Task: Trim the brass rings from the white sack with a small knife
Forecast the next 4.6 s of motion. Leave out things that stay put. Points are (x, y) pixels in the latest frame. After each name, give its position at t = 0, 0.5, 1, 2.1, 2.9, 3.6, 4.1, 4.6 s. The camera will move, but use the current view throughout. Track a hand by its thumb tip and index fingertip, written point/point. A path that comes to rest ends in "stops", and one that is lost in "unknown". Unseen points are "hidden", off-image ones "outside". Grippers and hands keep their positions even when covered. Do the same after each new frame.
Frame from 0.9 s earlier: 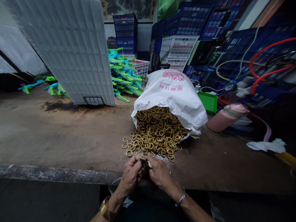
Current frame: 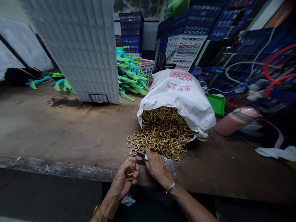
small knife with white handle: (143, 156) (150, 156) (161, 157) (149, 165) (138, 149) (147, 151) (154, 155) (154, 155)
handful of brass rings: (130, 175) hidden hidden hidden (131, 177) (136, 174) hidden hidden
brass ring: hidden (145, 160) (150, 167) (144, 164) hidden hidden hidden hidden
left hand: (132, 161)/(134, 161) (140, 162)/(139, 164) (150, 168)/(151, 169) (146, 162)/(144, 168) (134, 163)/(137, 166) (139, 160)/(139, 160) (147, 160)/(148, 164) (147, 163)/(147, 167)
right hand: (148, 159)/(145, 154) (149, 159)/(149, 159) (151, 163)/(151, 164) (156, 171)/(148, 165) (146, 151)/(143, 147) (150, 154)/(147, 152) (149, 156)/(149, 159) (149, 156)/(149, 162)

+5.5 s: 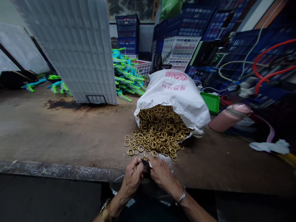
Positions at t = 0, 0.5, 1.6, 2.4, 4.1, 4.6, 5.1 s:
small knife with white handle: (148, 163) (139, 151) (148, 154) (149, 154) hidden hidden (157, 152)
handful of brass rings: hidden (132, 178) (134, 167) hidden hidden hidden hidden
left hand: (144, 162)/(142, 168) (136, 162)/(138, 169) (141, 161)/(142, 158) (143, 160)/(143, 168) unknown
right hand: (154, 168)/(147, 162) (146, 154)/(143, 148) (143, 157)/(145, 164) (143, 158)/(145, 165) unknown

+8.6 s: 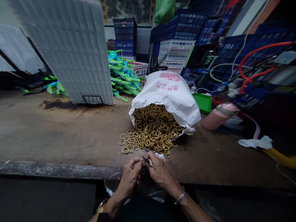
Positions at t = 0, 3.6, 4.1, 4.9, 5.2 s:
small knife with white handle: (148, 161) (152, 148) (150, 151) (151, 153) (145, 159)
brass ring: hidden (143, 152) (141, 156) (142, 159) (140, 159)
left hand: (142, 161)/(142, 163) (142, 150)/(141, 155) (143, 155)/(142, 158) (141, 158)/(142, 165) (140, 157)/(140, 161)
right hand: (147, 162)/(146, 161) (144, 149)/(146, 154) (142, 155)/(146, 158) (144, 154)/(145, 160) (148, 162)/(143, 160)

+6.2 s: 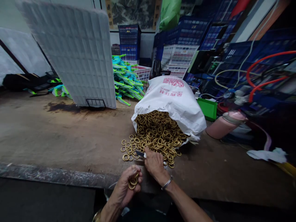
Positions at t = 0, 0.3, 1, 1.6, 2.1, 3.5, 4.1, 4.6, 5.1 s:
small knife with white handle: (142, 154) (147, 158) (158, 156) (152, 157) (147, 166) (152, 161) (154, 159) (150, 158) (152, 161)
handful of brass rings: (133, 181) (133, 180) hidden hidden hidden (136, 174) hidden hidden (134, 179)
brass ring: hidden hidden hidden hidden hidden (144, 164) (142, 169) (142, 170) (141, 166)
left hand: (137, 169)/(138, 170) (138, 167)/(136, 171) (143, 159)/(143, 162) (144, 162)/(145, 169) (143, 163)/(141, 168) (140, 162)/(139, 162) (140, 162)/(140, 164) (143, 165)/(141, 169) (141, 165)/(141, 166)
right hand: (149, 156)/(146, 155) (152, 160)/(149, 159) (147, 159)/(148, 163) (145, 158)/(146, 164) (153, 171)/(147, 166) (146, 160)/(147, 165) (147, 162)/(148, 166) (144, 160)/(146, 163) (144, 162)/(143, 163)

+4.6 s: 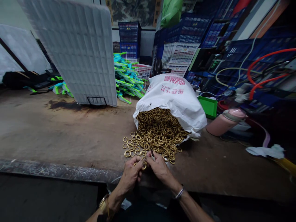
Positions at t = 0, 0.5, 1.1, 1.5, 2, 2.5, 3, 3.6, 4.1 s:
small knife with white handle: (152, 154) (153, 157) (155, 157) (148, 166) (147, 165) (146, 155) (143, 154) (154, 153) (154, 155)
handful of brass rings: hidden (136, 174) (137, 177) (136, 176) (135, 179) (134, 186) (133, 179) (137, 171) hidden
brass ring: (144, 165) (143, 162) (143, 164) (140, 164) (140, 165) (139, 170) hidden hidden hidden
left hand: (145, 160)/(143, 165) (143, 161)/(143, 162) (143, 164)/(143, 166) (142, 162)/(139, 166) (142, 163)/(138, 168) (140, 172)/(141, 171) (137, 163)/(136, 170) (146, 167)/(148, 164) (145, 164)/(143, 169)
right hand: (146, 156)/(148, 159) (146, 158)/(145, 159) (149, 157)/(147, 162) (153, 168)/(147, 165) (152, 163)/(149, 162) (151, 159)/(148, 155) (150, 156)/(147, 153) (146, 159)/(144, 160) (145, 158)/(147, 165)

